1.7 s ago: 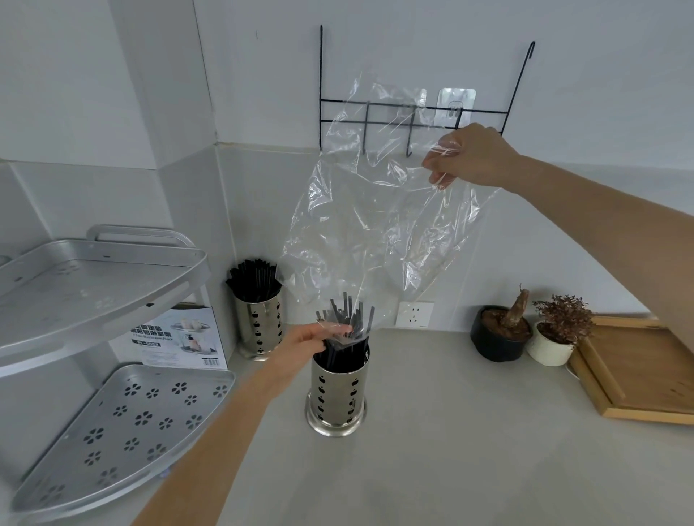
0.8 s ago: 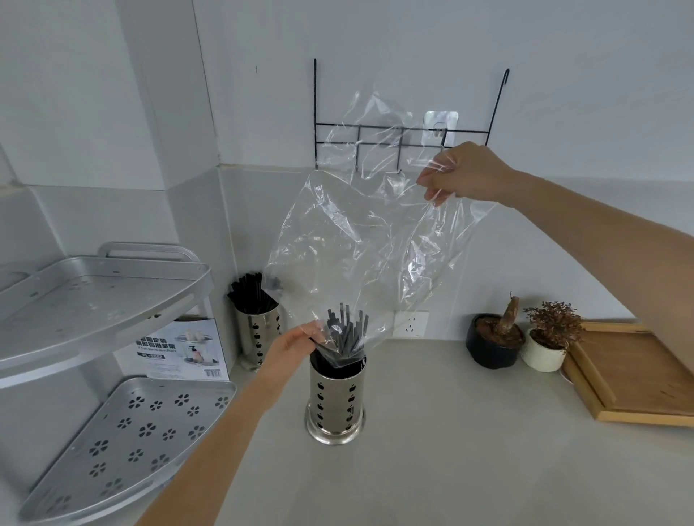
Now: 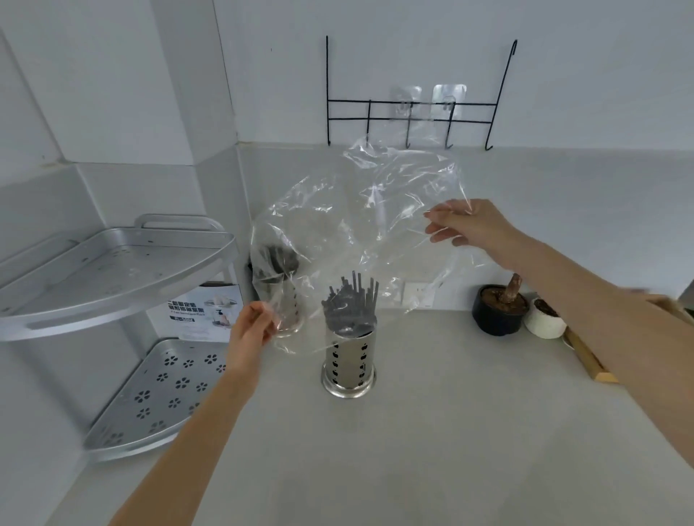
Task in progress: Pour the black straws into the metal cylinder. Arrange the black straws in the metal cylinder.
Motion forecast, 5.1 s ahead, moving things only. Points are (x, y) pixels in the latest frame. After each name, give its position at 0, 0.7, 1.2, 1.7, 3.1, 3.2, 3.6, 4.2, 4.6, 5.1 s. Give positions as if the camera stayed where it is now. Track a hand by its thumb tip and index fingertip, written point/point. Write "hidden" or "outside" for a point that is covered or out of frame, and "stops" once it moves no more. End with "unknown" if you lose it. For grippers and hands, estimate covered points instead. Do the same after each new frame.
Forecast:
clear plastic bag: (352, 239) (327, 446) (346, 471) stops
bunch of black straws: (350, 307) (350, 307) (350, 307) (350, 307) (351, 302) (350, 302) (356, 303) (351, 305) (349, 305) (333, 276)
perforated metal cylinder: (349, 360) (349, 360) (349, 360) (349, 360) (349, 360) (349, 360) (349, 360) (349, 360) (351, 355) (338, 321)
left hand: (269, 319)/(268, 322) (225, 436)/(228, 443) (249, 419)/(252, 408) (327, 329)/(308, 308) (345, 311)/(344, 284) (344, 314)/(346, 287) (350, 316)/(351, 291) (358, 332)/(322, 289) (349, 333)/(337, 302) (336, 303)/(321, 281)
right hand: (425, 221)/(423, 222) (398, 441)/(395, 439) (404, 397)/(422, 388) (368, 310)/(383, 298) (361, 292)/(354, 285) (356, 295)/(349, 287) (357, 283)/(352, 276) (364, 310)/(380, 286) (356, 336)/(367, 303) (340, 304)/(349, 275)

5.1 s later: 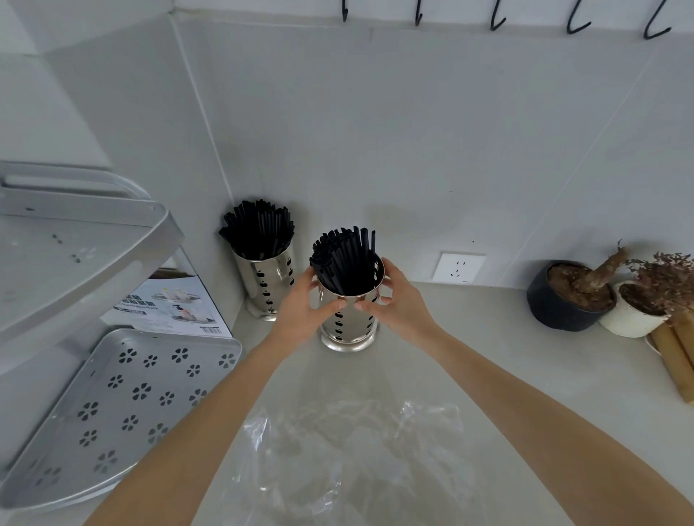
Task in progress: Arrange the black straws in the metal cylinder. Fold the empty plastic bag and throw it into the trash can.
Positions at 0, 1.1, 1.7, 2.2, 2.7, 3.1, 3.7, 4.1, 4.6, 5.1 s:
clear plastic bag: (349, 469) (349, 469) (355, 503) (381, 439) (406, 378) (355, 408) (329, 486) (339, 488) (346, 470) (343, 467)
bunch of black straws: (346, 260) (337, 245) stops
perforated metal cylinder: (349, 317) (341, 297) stops
left hand: (348, 302)/(326, 263) (321, 310)/(311, 287) (305, 417)/(308, 395) (322, 359)/(332, 359) (336, 318)/(337, 311) (299, 381)/(295, 375) (233, 483)/(212, 437) (242, 491)/(233, 465) (256, 512)/(249, 469) (247, 494)/(244, 496)
right hand: (354, 304)/(369, 256) (363, 315)/(377, 285) (410, 423)/(396, 408) (455, 353)/(437, 350) (513, 329)/(487, 317) (390, 520)/(370, 497) (404, 460)/(403, 451) (411, 477)/(410, 492) (431, 465)/(427, 469) (436, 477)/(430, 453)

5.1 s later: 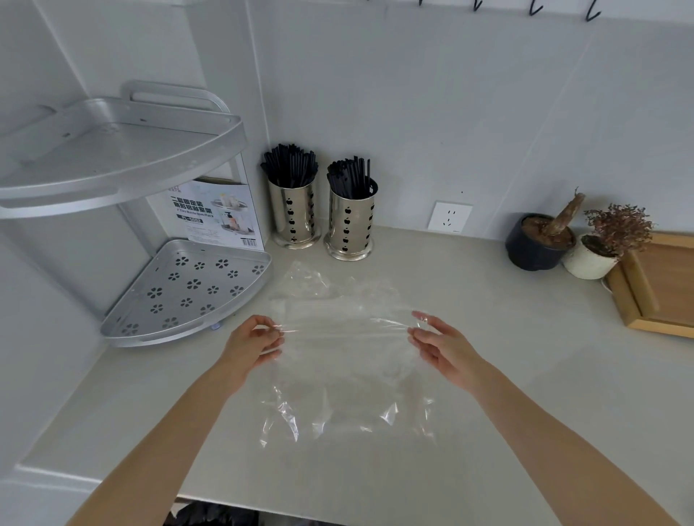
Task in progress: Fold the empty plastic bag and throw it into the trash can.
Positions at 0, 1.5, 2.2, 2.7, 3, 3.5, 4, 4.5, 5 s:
clear plastic bag: (345, 356) (349, 323) (358, 345) (375, 318) (367, 302) (368, 310) (354, 306) (353, 306) (353, 338)
left hand: (277, 332)/(277, 327) (286, 304)/(297, 300) (308, 272)/(326, 245) (328, 281)/(289, 249) (335, 304)/(306, 280) (334, 299)/(339, 315) (318, 292)/(319, 295) (314, 302)/(324, 279) (301, 292)/(322, 303)
right hand: (413, 332)/(410, 316) (446, 318)/(417, 323) (367, 301)/(363, 289) (397, 278)/(392, 276) (403, 271)/(400, 264) (403, 281)/(394, 274) (404, 297)/(395, 293) (402, 306)/(401, 293) (412, 305)/(398, 304)

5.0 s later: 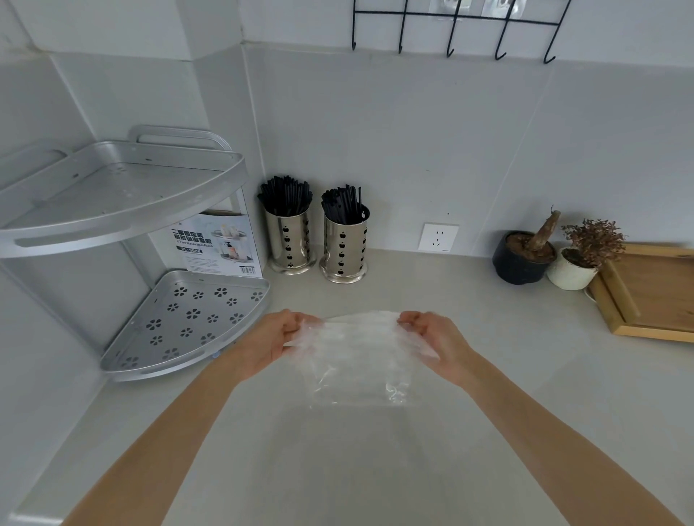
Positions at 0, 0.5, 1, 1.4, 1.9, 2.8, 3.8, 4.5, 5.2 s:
clear plastic bag: (358, 356) (361, 350) (333, 352) (319, 352) (286, 368) outside outside outside outside
left hand: (304, 314)/(325, 324) (322, 343)/(321, 313) (298, 343)/(296, 329) (282, 350)/(271, 334) (250, 387)/(248, 388) outside outside outside outside
right hand: (410, 321)/(398, 321) (393, 327)/(395, 296) (372, 349)/(366, 336) (356, 353)/(353, 338) (328, 365)/(326, 366) outside outside outside outside

